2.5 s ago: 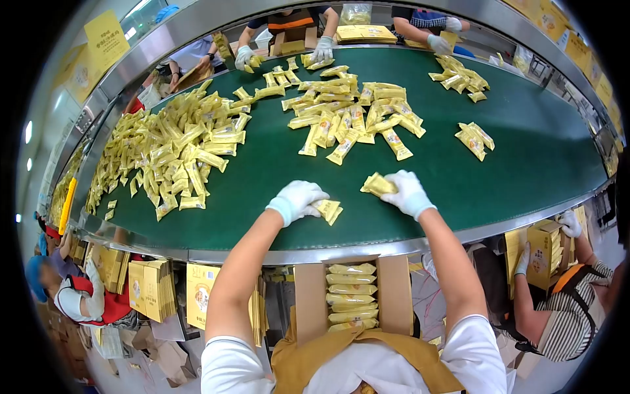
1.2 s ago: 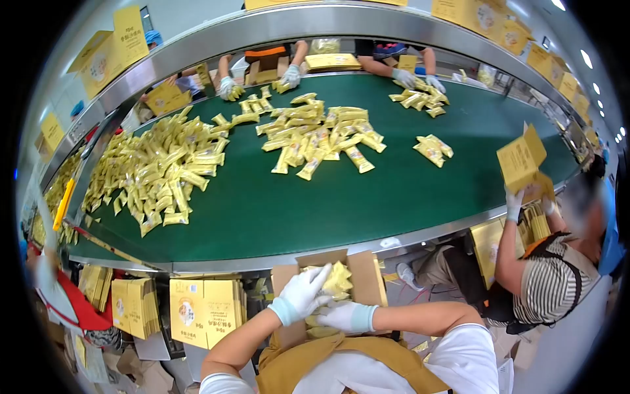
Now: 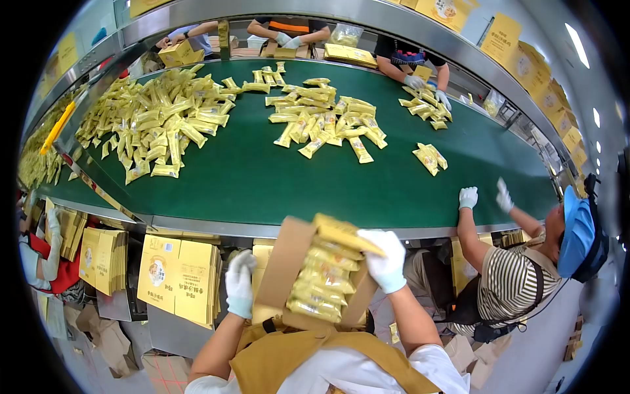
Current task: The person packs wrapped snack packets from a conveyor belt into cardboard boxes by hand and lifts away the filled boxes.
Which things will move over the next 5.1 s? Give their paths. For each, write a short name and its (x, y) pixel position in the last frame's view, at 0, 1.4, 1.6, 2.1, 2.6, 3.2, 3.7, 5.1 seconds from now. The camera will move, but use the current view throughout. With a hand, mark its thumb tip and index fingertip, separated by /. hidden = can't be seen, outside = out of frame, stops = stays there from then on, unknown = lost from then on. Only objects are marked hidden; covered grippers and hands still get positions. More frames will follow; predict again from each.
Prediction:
yellow cardboard box: hidden (310, 253) (310, 253) (306, 280) (303, 295) (375, 210) (347, 153) (334, 87)
pile of yellow snack packets: (327, 118) (327, 118) (327, 118) (327, 118) (327, 118) (327, 118) (327, 118) (305, 109)
left hand: (248, 268)/(249, 253) (287, 5)/outside (283, 182)/(275, 178) (282, 260)/(256, 252) (273, 268)/(249, 254) (261, 220)/(249, 203) (267, 207)/(251, 194) (268, 212)/(259, 188)
right hand: (365, 245)/(361, 234) (349, 15)/outside (366, 134)/(363, 123) (353, 264)/(358, 260) (386, 236)/(390, 218) (417, 260)/(425, 237) (350, 204)/(354, 195) (350, 110)/(352, 108)

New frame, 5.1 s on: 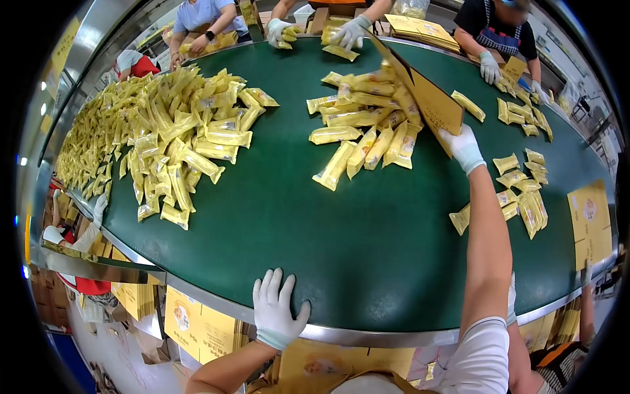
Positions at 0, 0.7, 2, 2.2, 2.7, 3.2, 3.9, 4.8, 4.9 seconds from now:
yellow cardboard box: (418, 91) (366, 200) outside outside outside outside outside outside outside
pile of yellow snack packets: (369, 120) (298, 216) (300, 255) stops
left hand: (302, 305)/(288, 276) (317, 314)/(265, 275) outside outside outside outside outside outside/(304, 387) outside/(318, 382)
right hand: (440, 130)/(443, 124) (432, 240)/(424, 222) outside/(462, 361) (454, 390)/(460, 365) outside outside outside/(405, 378) (401, 377)/(410, 359) (398, 389)/(412, 369)

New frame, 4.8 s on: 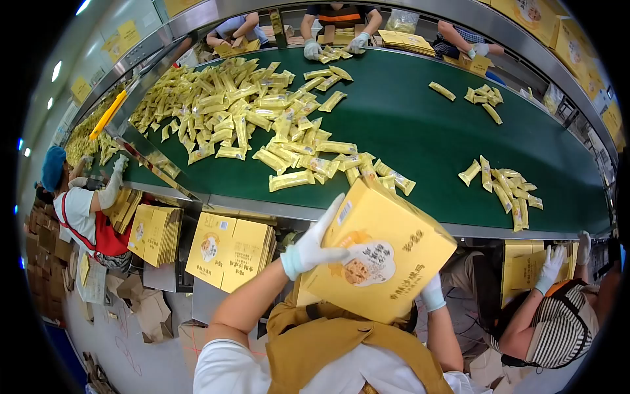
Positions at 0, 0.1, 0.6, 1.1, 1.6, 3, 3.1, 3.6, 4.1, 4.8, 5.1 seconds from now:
yellow cardboard box: (379, 251) (384, 265) (355, 263) (353, 269) (336, 267) stops
bunch of yellow snack packets: hidden hidden hidden hidden hidden (319, 177) (322, 176) (339, 165) (316, 180) (369, 159) (352, 174)
bunch of yellow snack packets: hidden hidden hidden hidden hidden (374, 180) (376, 183) (381, 173) (386, 191) (390, 183) (397, 192)
left hand: (349, 259)/(349, 208) (341, 258)/(353, 234) (331, 261)/(328, 257) (312, 259)/(315, 256) (325, 192)/(315, 162) (309, 187)/(310, 168) (316, 189)/(311, 171) (328, 177)/(325, 162) (319, 196)/(306, 162) (384, 158)/(365, 152) (353, 193)/(344, 165)
right hand: (414, 265)/(418, 251) (414, 269)/(421, 250) (372, 270)/(394, 233) (393, 264)/(409, 243) (369, 207)/(381, 176) (378, 201)/(384, 186) (373, 204)/(379, 191) (388, 189)/(396, 179) (384, 210)/(399, 182) (388, 204)/(396, 176) (394, 214)/(404, 185)

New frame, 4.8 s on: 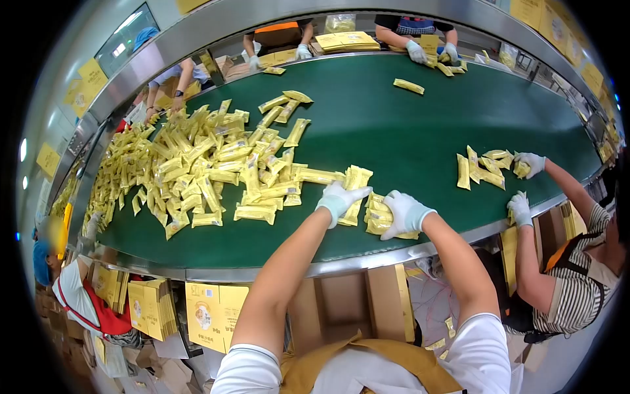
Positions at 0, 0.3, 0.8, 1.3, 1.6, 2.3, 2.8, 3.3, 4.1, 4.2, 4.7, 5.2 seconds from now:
bunch of yellow snack packets: (352, 193) (338, 216) (298, 232) (286, 292) (335, 304) (337, 294) (324, 291) stops
bunch of yellow snack packets: (382, 215) (392, 222) (388, 239) (328, 324) (330, 331) (333, 332) (335, 323) stops
bunch of yellow snack packets: hidden hidden hidden hidden hidden hidden hidden hidden (243, 210) (244, 215) (277, 239) (286, 237)
bunch of yellow snack packets: hidden hidden hidden hidden hidden hidden hidden hidden (368, 245) (359, 240) (332, 240) (330, 206)
left hand: (369, 192)/(346, 186) (345, 238)/(326, 208) (307, 254)/(277, 212) (288, 335)/(294, 273) (340, 326)/(325, 273) (347, 308)/(349, 273) (262, 245)/(261, 227) (295, 189)/(281, 167) (247, 220)/(235, 213) (250, 224)/(237, 218) (269, 245)/(269, 230) (274, 245)/(277, 234)
right hand: (384, 239)/(385, 204) (393, 246)/(397, 212) (380, 266)/(394, 209) (346, 340)/(325, 304) (338, 339)/(318, 317) (332, 329)/(330, 318) (332, 257)/(324, 242) (307, 214)/(310, 176) (371, 254)/(363, 234) (367, 246)/(360, 233) (344, 243)/(338, 232) (341, 210)/(336, 197)

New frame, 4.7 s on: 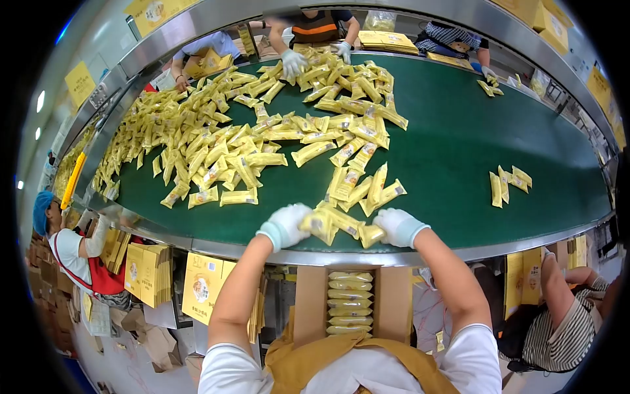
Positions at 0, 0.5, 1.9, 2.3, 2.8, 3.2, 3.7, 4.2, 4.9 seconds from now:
bunch of yellow snack packets: (318, 225) (330, 224) (251, 204) (258, 217) (243, 225) (294, 262) (342, 286) (344, 283) (329, 282)
bunch of yellow snack packets: (372, 234) (377, 200) (333, 230) (381, 229) (397, 229) (329, 320) (323, 324) (326, 327) (318, 321)
left hand: (309, 230)/(311, 214) (314, 231)/(318, 220) (248, 223)/(239, 192) (257, 236)/(243, 194) (246, 231)/(239, 212) (250, 286)/(291, 243) (336, 318)/(329, 264) (330, 302)/(342, 269) (306, 305)/(320, 289)
right hand: (383, 239)/(380, 227) (385, 206)/(382, 193) (328, 253)/(341, 221) (377, 251)/(382, 210) (373, 253)/(386, 209) (336, 339)/(321, 299) (319, 336)/(313, 309) (328, 347)/(332, 326) (323, 341)/(324, 334)

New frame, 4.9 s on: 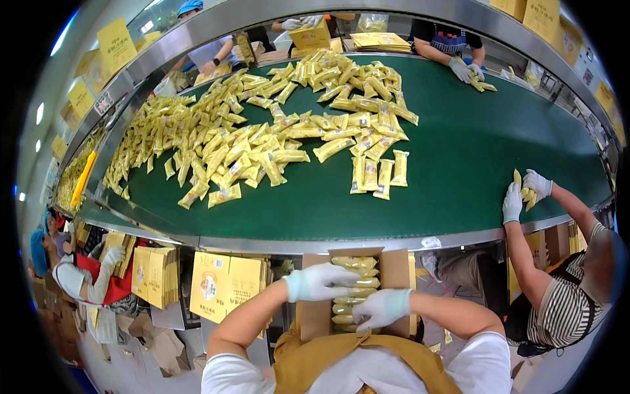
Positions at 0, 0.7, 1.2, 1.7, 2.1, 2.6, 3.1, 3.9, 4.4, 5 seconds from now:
bunch of yellow snack packets: hidden (388, 185) (393, 214) (340, 199) (346, 199) (316, 207) (325, 222) (334, 217) (326, 217) (316, 219)
left hand: (344, 289)/(356, 273) (365, 209)/(369, 178) (276, 226)/(269, 213) (259, 220)/(255, 216) (257, 220)/(254, 218) (254, 221)/(254, 219) stops
right hand: (361, 324)/(361, 318) (378, 191)/(384, 170) (407, 221)/(400, 199) (339, 206)/(351, 189) (358, 206)/(351, 182) (332, 221)/(316, 195) (336, 243)/(331, 213) (339, 242)/(340, 209) (330, 239)/(333, 208) (320, 239)/(319, 207)

